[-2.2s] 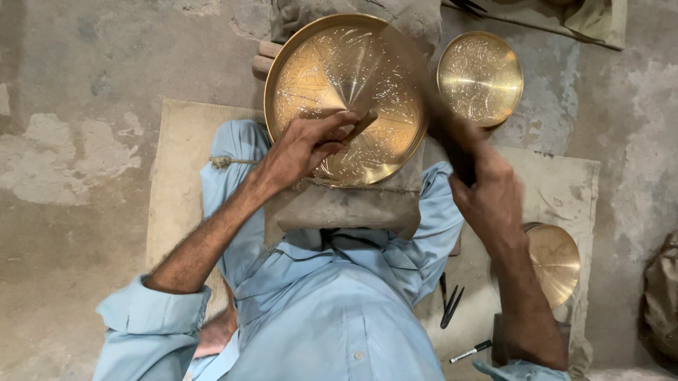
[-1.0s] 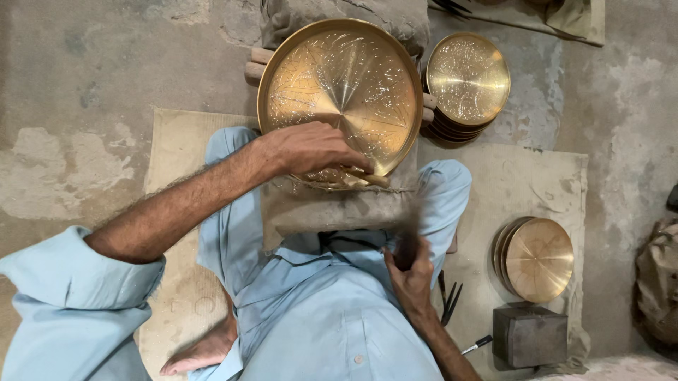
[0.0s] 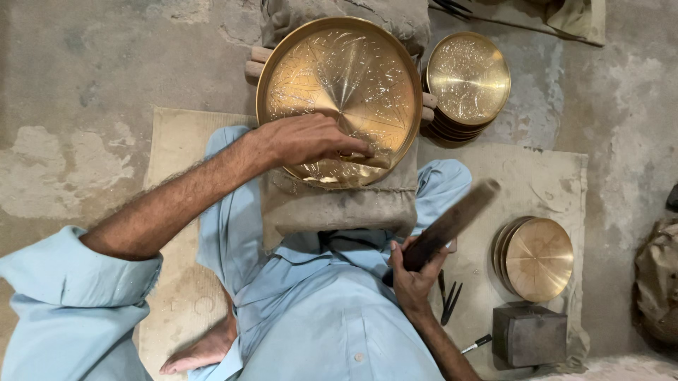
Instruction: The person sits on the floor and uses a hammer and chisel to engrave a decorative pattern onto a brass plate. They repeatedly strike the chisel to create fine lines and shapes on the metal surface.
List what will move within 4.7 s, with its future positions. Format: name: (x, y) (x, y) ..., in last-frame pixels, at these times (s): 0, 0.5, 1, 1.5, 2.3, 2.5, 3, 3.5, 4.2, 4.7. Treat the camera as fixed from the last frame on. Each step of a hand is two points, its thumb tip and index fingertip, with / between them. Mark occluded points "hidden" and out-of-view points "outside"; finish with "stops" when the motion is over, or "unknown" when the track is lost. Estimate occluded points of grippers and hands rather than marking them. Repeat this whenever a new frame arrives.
small metal chisel: (362, 161) (362, 170) (360, 145) (334, 119) (296, 110) (294, 113) (284, 115) (302, 114) (334, 116) (337, 118)
long wooden mallet stick: (445, 228) (432, 236) (410, 205) (437, 119) (379, 60) (404, 99) (379, 79) (411, 88) (428, 110) (431, 118)
left hand: (346, 152)/(370, 150) (336, 153)/(369, 157) (331, 141)/(362, 135) (317, 140)/(331, 105) (307, 135)/(288, 104) (305, 134)/(287, 104) (304, 134)/(279, 105) (311, 131)/(300, 103) (320, 139)/(334, 104) (322, 141)/(337, 102)
right hand: (396, 243)/(420, 235) (391, 243)/(414, 235) (396, 233)/(415, 214) (436, 170)/(454, 114) (422, 111)/(404, 44) (433, 122)/(403, 72) (415, 94)/(384, 57) (422, 97)/(390, 65) (449, 136)/(433, 95) (444, 145)/(435, 102)

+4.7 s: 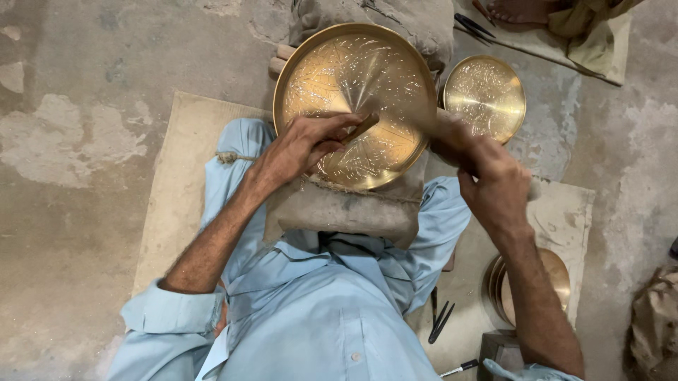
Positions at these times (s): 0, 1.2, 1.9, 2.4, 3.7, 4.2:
small metal chisel: (360, 128) (362, 139) (359, 134) (340, 122) (355, 130) (355, 130)
long wooden mallet stick: (450, 138) (424, 166) (458, 137) (448, 111) (440, 139) (434, 147)
left hand: (343, 149)/(363, 113) (342, 155)/(369, 132) (341, 153)/(362, 122) (334, 146)/(343, 113) (343, 153)/(357, 119) (342, 155)/(355, 119)
right hand: (460, 165)/(457, 123) (441, 207)/(447, 164) (445, 182)/(474, 141) (452, 162)/(469, 114) (454, 181)/(465, 135) (454, 180)/(455, 135)

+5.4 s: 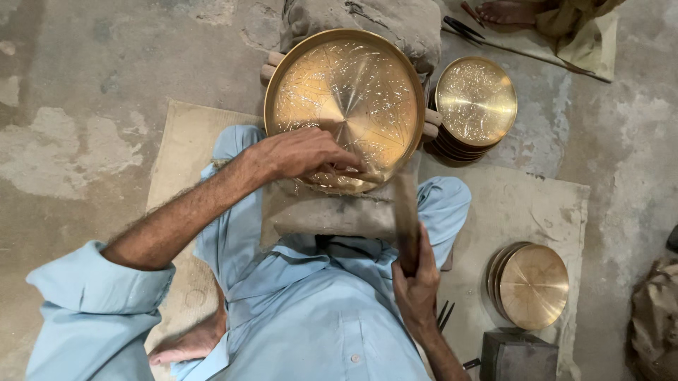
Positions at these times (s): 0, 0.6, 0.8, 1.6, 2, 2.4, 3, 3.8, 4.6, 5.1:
small metal chisel: (357, 175) (362, 169) (359, 173) (316, 97) (313, 105) (311, 107) (318, 110) (347, 109) (356, 117) (375, 146)
long wooden mallet stick: (407, 228) (403, 227) (402, 235) (461, 214) (462, 127) (393, 92) (401, 84) (432, 87) (434, 129) (429, 175)
left hand: (340, 164)/(365, 165) (342, 155)/(366, 160) (339, 159)/(362, 163) (329, 127)/(313, 91) (327, 126)/(311, 99) (330, 128)/(308, 99) (329, 128)/(315, 98) (340, 133)/(346, 96) (346, 136)/(359, 104) (356, 141)/(383, 138)
right hand: (399, 263)/(424, 229) (395, 267)/(414, 228) (395, 267)/(415, 229) (441, 231)/(446, 223) (447, 180)/(475, 145) (432, 131)/(429, 80) (428, 96)/(383, 57) (460, 149)/(463, 78) (464, 163)/(455, 117) (438, 210)/(452, 180)

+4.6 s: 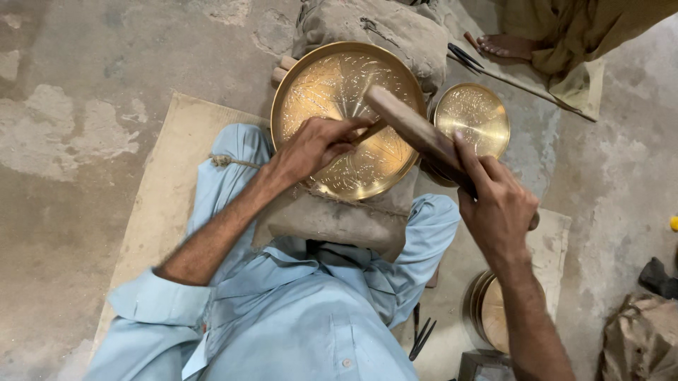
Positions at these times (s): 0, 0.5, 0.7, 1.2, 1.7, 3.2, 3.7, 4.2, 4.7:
small metal chisel: (368, 132) (381, 161) (385, 168) (379, 162) (342, 114) (333, 118) (322, 124) (322, 125) (362, 119)
long wooden mallet stick: (440, 150) (428, 193) (426, 202) (427, 189) (452, 163) (437, 103) (431, 100) (441, 109) (447, 108)
left hand: (355, 150)/(372, 121) (363, 156)/(389, 155) (365, 160)/(389, 160) (361, 156)/(391, 155) (343, 140)/(344, 103) (338, 140)/(328, 109) (335, 141)/(317, 113) (336, 143)/(319, 119) (346, 142)/(357, 109)
right hand: (464, 185)/(461, 141) (433, 227)/(450, 200) (428, 228)/(442, 207) (437, 215)/(448, 196) (439, 205)/(463, 172) (457, 113)/(429, 77) (446, 105)/(407, 74) (459, 114)/(417, 81) (481, 153)/(476, 100)

